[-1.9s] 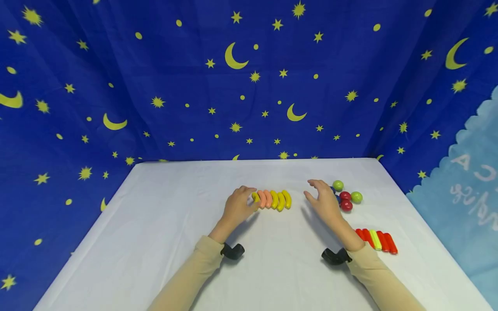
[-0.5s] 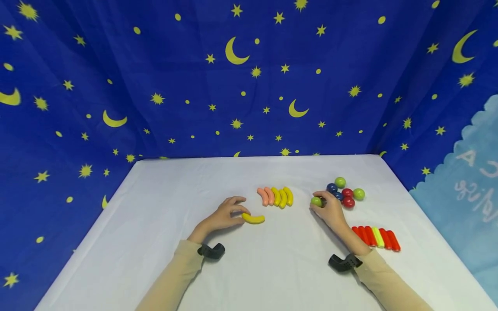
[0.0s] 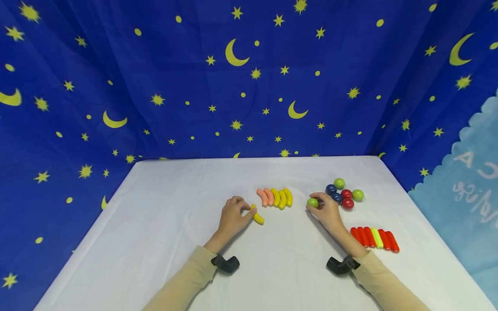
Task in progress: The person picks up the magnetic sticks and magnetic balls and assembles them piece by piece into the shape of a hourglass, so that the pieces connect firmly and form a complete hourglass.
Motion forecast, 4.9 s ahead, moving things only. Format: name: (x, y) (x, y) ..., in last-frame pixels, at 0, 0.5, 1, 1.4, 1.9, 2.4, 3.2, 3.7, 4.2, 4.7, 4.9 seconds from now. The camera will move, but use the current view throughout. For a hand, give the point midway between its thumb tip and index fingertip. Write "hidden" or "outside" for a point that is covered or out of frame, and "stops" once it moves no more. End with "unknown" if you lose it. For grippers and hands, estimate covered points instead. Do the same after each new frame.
yellow curved magnetic stick: (258, 218) (260, 218) (260, 221) (257, 227) (255, 233) (255, 234) (253, 238) (254, 238) (256, 239) (257, 241) (255, 244)
green magnetic ball: (312, 204) (294, 209) (277, 214) (269, 217) (266, 217) (263, 217) (261, 220) (260, 218) (261, 218) (261, 220) (258, 221)
yellow curved magnetic stick: (289, 197) (289, 197) (289, 197) (289, 197) (289, 197) (287, 195) (298, 200) (279, 211) (275, 214) (276, 217) (273, 218)
left hand: (251, 212) (255, 223) (256, 225) (259, 225) (266, 217) stops
right hand: (307, 202) (289, 209) (274, 214) (267, 217) (273, 209) (286, 194) (298, 201) (279, 211) (275, 215) (274, 218) (272, 219)

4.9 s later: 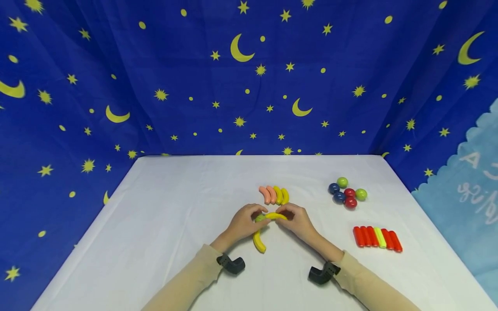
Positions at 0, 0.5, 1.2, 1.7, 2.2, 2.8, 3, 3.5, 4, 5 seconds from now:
yellow curved magnetic stick: (258, 241) (249, 240) (253, 241) (251, 241) (251, 239) (252, 240) (253, 240) (249, 244) (253, 241) (268, 251)
green magnetic ball: (261, 219) (253, 216) (251, 216) (251, 216) (250, 215) (250, 214) (250, 214) hidden hidden (254, 236)
yellow curved magnetic stick: (276, 216) (268, 215) (264, 212) (264, 213) (263, 211) (263, 210) (263, 210) (265, 216) (262, 211) (259, 215)
red magnetic ball: (350, 202) (350, 202) (351, 202) (352, 204) (313, 207) (279, 211) (279, 210) (279, 209) (277, 215) (271, 213)
left hand: (268, 217) (261, 215) (258, 212) (258, 215) (257, 213) (258, 212) (258, 212) (260, 214) (258, 211) (261, 215)
right hand: (275, 216) (298, 198) (345, 200) (348, 202) (309, 205) (277, 209) (276, 208) (276, 209) (273, 215) (282, 197)

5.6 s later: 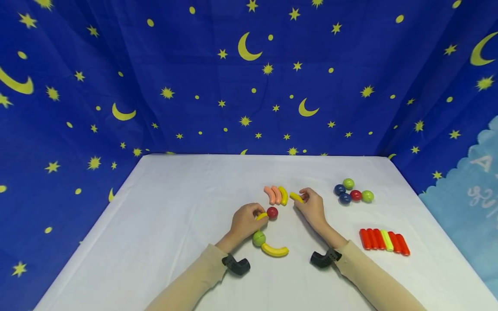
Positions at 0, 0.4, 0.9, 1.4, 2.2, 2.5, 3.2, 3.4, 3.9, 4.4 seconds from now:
yellow curved magnetic stick: (261, 217) (261, 216) (261, 217) (261, 220) (256, 233) (252, 238) stops
red magnetic ball: (272, 213) (272, 213) (271, 213) (272, 214) (265, 214) (258, 213) stops
yellow curved magnetic stick: (296, 198) (287, 207) (285, 210) (284, 212) (278, 213) (275, 212) stops
blue magnetic ball: (345, 199) (345, 199) (345, 199) (345, 199) (345, 199) (345, 199) (345, 199) (346, 199) (341, 199) (292, 217)
right hand: (296, 199) (287, 209) (284, 212) (283, 214) (284, 211) (297, 203) (348, 194) (345, 196) (337, 198) (288, 217)

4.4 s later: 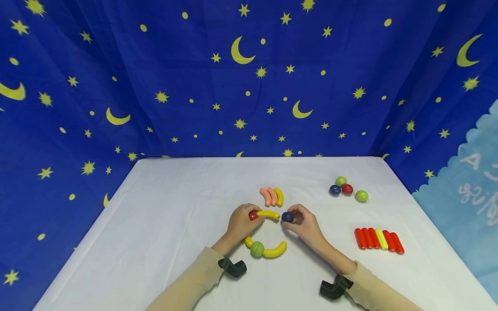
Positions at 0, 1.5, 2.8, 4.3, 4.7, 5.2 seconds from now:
yellow curved magnetic stick: (275, 252) (272, 254) (275, 245) (284, 240) stops
green magnetic ball: (258, 250) (258, 250) (264, 248) (269, 248) stops
yellow curved magnetic stick: (248, 241) (248, 242) (251, 240) (255, 239) stops
red straight magnetic stick: (398, 244) (398, 244) (398, 244) (398, 244) (397, 241) (395, 226)
right hand: (284, 218) (267, 241) (271, 244) (395, 237) (398, 235) (394, 218)

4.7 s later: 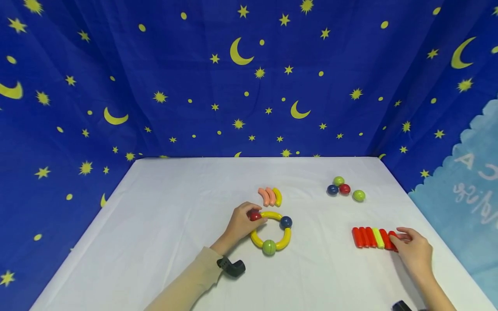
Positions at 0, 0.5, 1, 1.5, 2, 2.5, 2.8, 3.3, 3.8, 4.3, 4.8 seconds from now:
green magnetic ball: (269, 248) (269, 246) (269, 247) (269, 246) (269, 247) (275, 249) (281, 250) stops
yellow curved magnetic stick: (255, 238) (257, 238) (258, 236) (258, 237) (258, 236) (260, 239) (263, 244) stops
red magnetic ball: (254, 215) (258, 216) (259, 216) (259, 215) (259, 216) (258, 219) (260, 226) (260, 226) (258, 221) stops
red straight magnetic stick: (394, 239) (392, 225) (348, 204) (313, 203) (295, 212) (293, 212) (291, 209) stops
right hand: (395, 234) (390, 217) (348, 198) (313, 199) (294, 209) (291, 211) (290, 208) (315, 206) (381, 220) (385, 231) (390, 227)

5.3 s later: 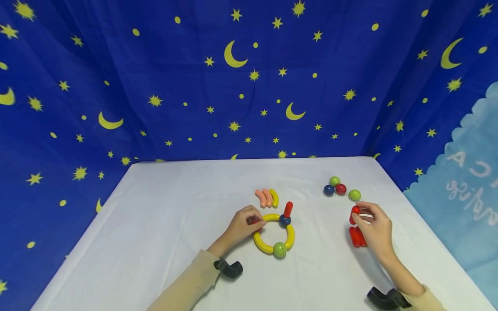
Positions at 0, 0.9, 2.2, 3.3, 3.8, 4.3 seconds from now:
yellow curved magnetic stick: (290, 238) (290, 238) (282, 226) (274, 215) (271, 217) (270, 217)
green magnetic ball: (279, 251) (279, 250) (282, 246) (286, 217) (280, 213) (281, 213)
yellow curved magnetic stick: (261, 244) (261, 244) (266, 251) (296, 232) (294, 225) (294, 223)
red magnetic ball: (254, 221) (253, 221) (253, 238) (287, 246) (297, 239) (297, 239)
yellow curved magnetic stick: (271, 218) (271, 217) (260, 219) (268, 243) (280, 247) (280, 247)
blue magnetic ball: (285, 220) (285, 221) (272, 217) (260, 227) (265, 234) (265, 235)
red straight magnetic stick: (288, 209) (288, 209) (273, 205) (259, 217) (264, 226) (263, 224)
red straight magnetic stick: (354, 215) (296, 225) (287, 235) (291, 207) (284, 204) (283, 203)
left hand: (263, 224) (263, 224) (257, 228) (265, 224) (269, 234) (267, 231)
right hand: (354, 209) (294, 221) (283, 241) (287, 210) (279, 206) (309, 209)

